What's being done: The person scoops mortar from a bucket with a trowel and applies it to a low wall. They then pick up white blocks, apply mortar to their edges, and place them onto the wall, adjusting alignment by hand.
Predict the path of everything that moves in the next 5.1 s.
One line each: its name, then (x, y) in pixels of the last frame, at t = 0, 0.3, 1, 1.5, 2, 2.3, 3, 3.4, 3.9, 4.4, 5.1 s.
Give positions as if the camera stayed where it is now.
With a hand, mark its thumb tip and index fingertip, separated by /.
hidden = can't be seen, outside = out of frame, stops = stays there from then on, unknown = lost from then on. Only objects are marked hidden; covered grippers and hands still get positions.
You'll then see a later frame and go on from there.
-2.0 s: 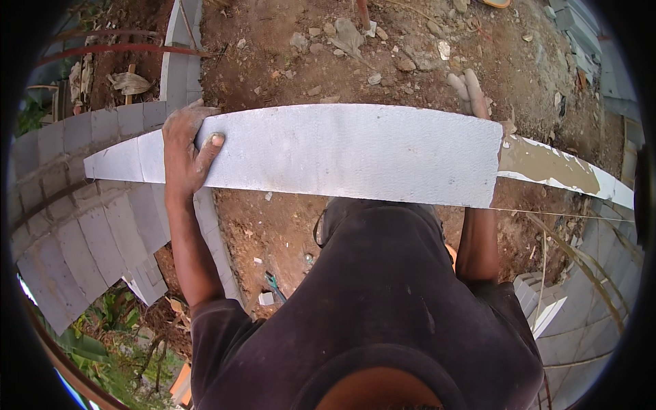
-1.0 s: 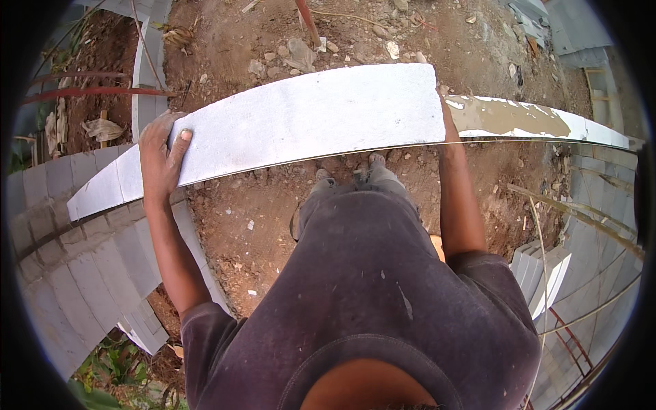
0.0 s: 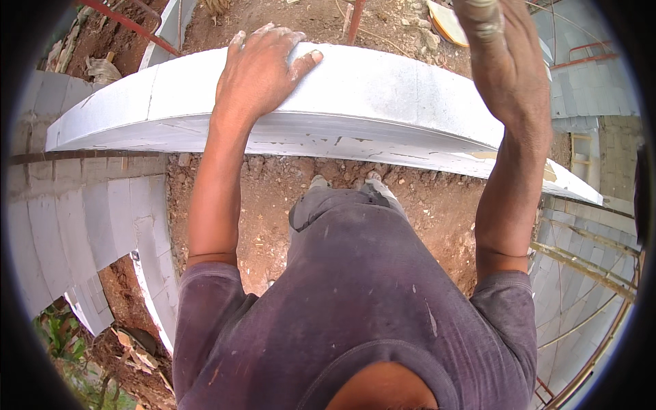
long white concrete block: (333, 90) (333, 91) (326, 94) (352, 92) (374, 97) (376, 97) (392, 108) (392, 108) (376, 104) (344, 102) (345, 95)
left hand: (317, 57)/(288, 36) (320, 55)/(300, 29) (322, 57)/(303, 34) (315, 61)/(296, 34) (310, 77)/(291, 39) (345, 70)/(322, 27) (439, 107)/(394, 72) (437, 108)/(395, 73) (438, 101)/(404, 59) (315, 5)/outside (267, 41)/(226, 26)
right hand: (392, 39)/outside (342, 87)/(358, 32) (405, 171)/(394, 91) (521, 154)/(504, 141) (519, 115)/(490, 86) (503, 110)/(462, 83) (505, 107)/(477, 82) (504, 109)/(482, 83) (475, 100)/(462, 83) (469, 102)/(462, 80) (517, 113)/(492, 86)

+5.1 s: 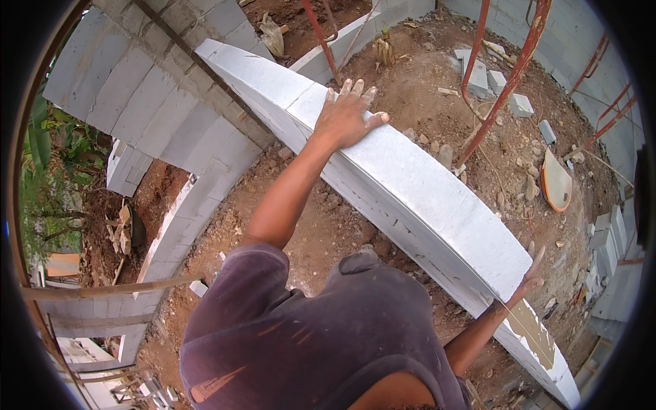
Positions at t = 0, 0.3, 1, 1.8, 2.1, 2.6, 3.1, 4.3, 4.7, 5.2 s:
long white concrete block: (415, 190) (416, 191) (407, 199) (440, 215) stops
left hand: (388, 120)/(371, 90) (388, 121)/(371, 91) (296, 129)/(272, 115) (283, 142)/(273, 143) (317, 250)/(307, 254) (332, 204)/(334, 197) (365, 256)/(370, 250) (339, 336)/(344, 332) (262, 383)/(271, 383) (244, 389)/(255, 391)
right hand: (542, 277)/(539, 247) (536, 271)/(528, 240) (535, 276)/(522, 252) (521, 280)/(518, 259) (503, 319)/(500, 309) (314, 331)/(311, 331) (321, 330)/(325, 331) (244, 297)/(247, 296) (231, 357)/(236, 353) (230, 375)/(232, 367)

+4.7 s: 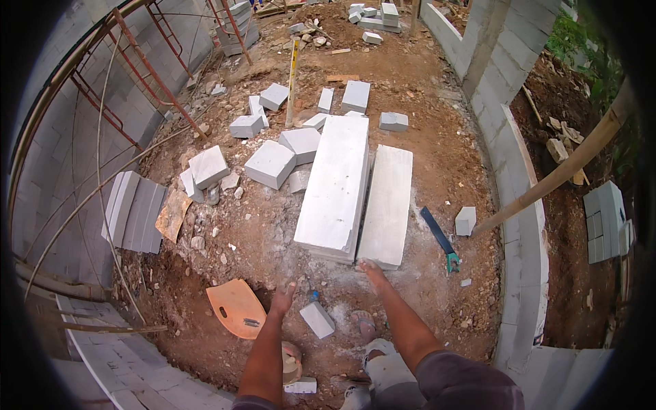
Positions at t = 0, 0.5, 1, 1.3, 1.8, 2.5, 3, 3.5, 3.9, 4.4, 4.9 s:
long white concrete block: (334, 182) (330, 181) (348, 216) (359, 217) (372, 289) outside outside outside outside outside outside
mortar trowel: (288, 361) (288, 361) (288, 361) (288, 361) (288, 361) (288, 361) (288, 361) (290, 356) (275, 356) (279, 365) outside
left hand: (295, 284)/(289, 280) (305, 229)/(295, 231) (320, 268)/(319, 274) (337, 269)/(333, 268) (346, 345)/(345, 333) outside outside outside outside outside outside
right hand: (360, 261)/(361, 258) (340, 226)/(349, 223) (371, 266)/(379, 258) (379, 247)/(376, 249) (396, 316)/(393, 312) outside (296, 396)/(311, 393) (299, 357)/(295, 351) (284, 350)/(280, 348) (294, 359)/(289, 354) outside

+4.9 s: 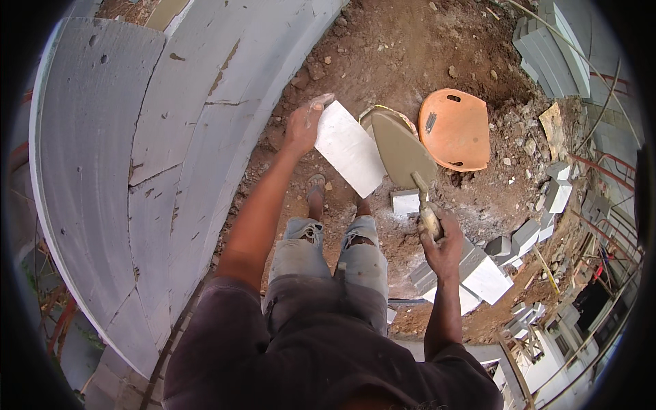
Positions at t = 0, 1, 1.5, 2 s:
long white concrete block: (348, 149) (333, 141) (345, 142) (319, 146)
mortar trowel: (412, 169) (356, 175) (411, 148) (395, 148)
left hand: (319, 100)/(328, 96) (281, 92)/(301, 86) (284, 93)/(303, 88) (251, 104)/(266, 103)
right hand: (423, 229)/(431, 206) (378, 236)/(383, 212) (404, 195)/(416, 179) (377, 163)/(378, 149)

